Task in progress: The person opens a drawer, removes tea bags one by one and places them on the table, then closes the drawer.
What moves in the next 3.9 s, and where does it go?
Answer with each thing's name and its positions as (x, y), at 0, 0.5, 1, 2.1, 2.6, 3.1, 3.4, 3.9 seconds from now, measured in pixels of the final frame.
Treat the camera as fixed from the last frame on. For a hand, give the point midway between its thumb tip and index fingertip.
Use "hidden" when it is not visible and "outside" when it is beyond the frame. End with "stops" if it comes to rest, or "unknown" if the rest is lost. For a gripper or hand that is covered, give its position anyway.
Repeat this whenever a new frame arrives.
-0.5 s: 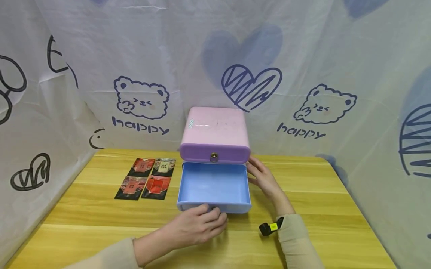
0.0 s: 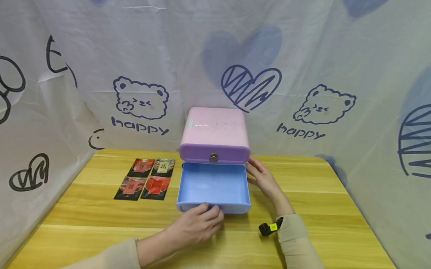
blue plastic drawer: (213, 188) (214, 189) (214, 189) (212, 186) (212, 184) (213, 180) (214, 178) (214, 174)
left hand: (216, 217) (215, 216) (213, 216) (209, 205) (209, 196) (212, 190) (213, 185) (214, 178)

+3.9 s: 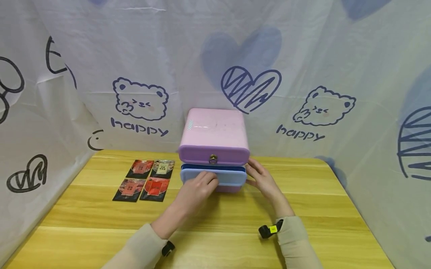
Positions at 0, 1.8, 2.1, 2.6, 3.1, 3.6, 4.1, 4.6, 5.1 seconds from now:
left hand: (213, 180) (215, 177) (214, 178) (217, 187) (217, 191) (217, 192) (215, 190) (212, 191) (211, 191)

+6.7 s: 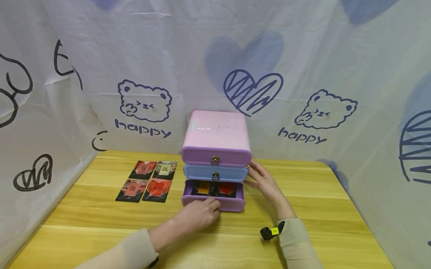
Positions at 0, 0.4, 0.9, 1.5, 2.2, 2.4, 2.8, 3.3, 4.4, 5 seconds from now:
orange-label tea bag: (203, 188) (203, 188) (203, 188) (203, 188) (203, 188) (203, 188) (203, 188) (203, 188) (205, 201) (205, 200)
left hand: (213, 207) (214, 209) (214, 218) (212, 227) (212, 227) (217, 221) (212, 199) (207, 195) (206, 201) (205, 200)

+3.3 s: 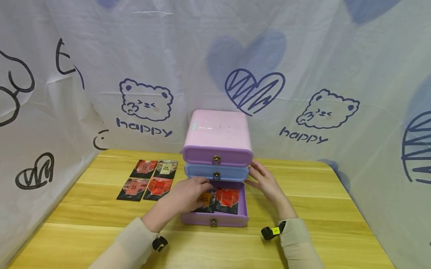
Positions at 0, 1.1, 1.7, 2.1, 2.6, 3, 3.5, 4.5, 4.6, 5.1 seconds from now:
orange-label tea bag: (205, 201) (206, 201) (207, 199) (207, 196) (204, 192) (195, 188) (187, 187) (141, 191) (138, 193) (124, 205)
left hand: (208, 194) (207, 201) (206, 199) (204, 195) (203, 189) (199, 187) (187, 185) (146, 192) (140, 196) (129, 205)

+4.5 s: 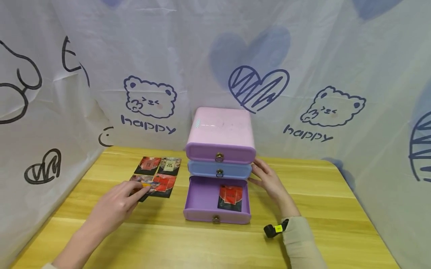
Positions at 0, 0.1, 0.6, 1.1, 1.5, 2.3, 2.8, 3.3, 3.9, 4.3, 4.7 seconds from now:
orange-label tea bag: (145, 188) (142, 190) (128, 201) (125, 207) (125, 210) stops
left hand: (149, 188) (144, 192) (133, 201) (129, 205) (128, 209) (130, 213) (130, 214) (135, 203) (161, 191) (179, 186) (201, 187)

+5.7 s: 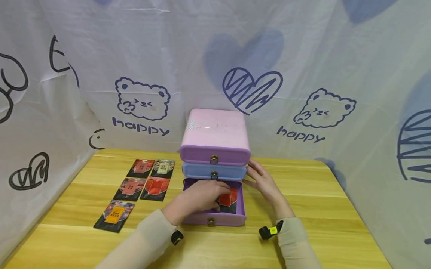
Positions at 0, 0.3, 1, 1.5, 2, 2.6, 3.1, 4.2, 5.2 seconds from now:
red and black tea bag: (226, 200) (226, 200) (228, 200) (228, 200) (227, 200) (225, 197) (221, 194) (206, 189) (169, 198)
left hand: (224, 198) (227, 200) (225, 203) (227, 204) (226, 203) (226, 196) (221, 191) (204, 188) (166, 198)

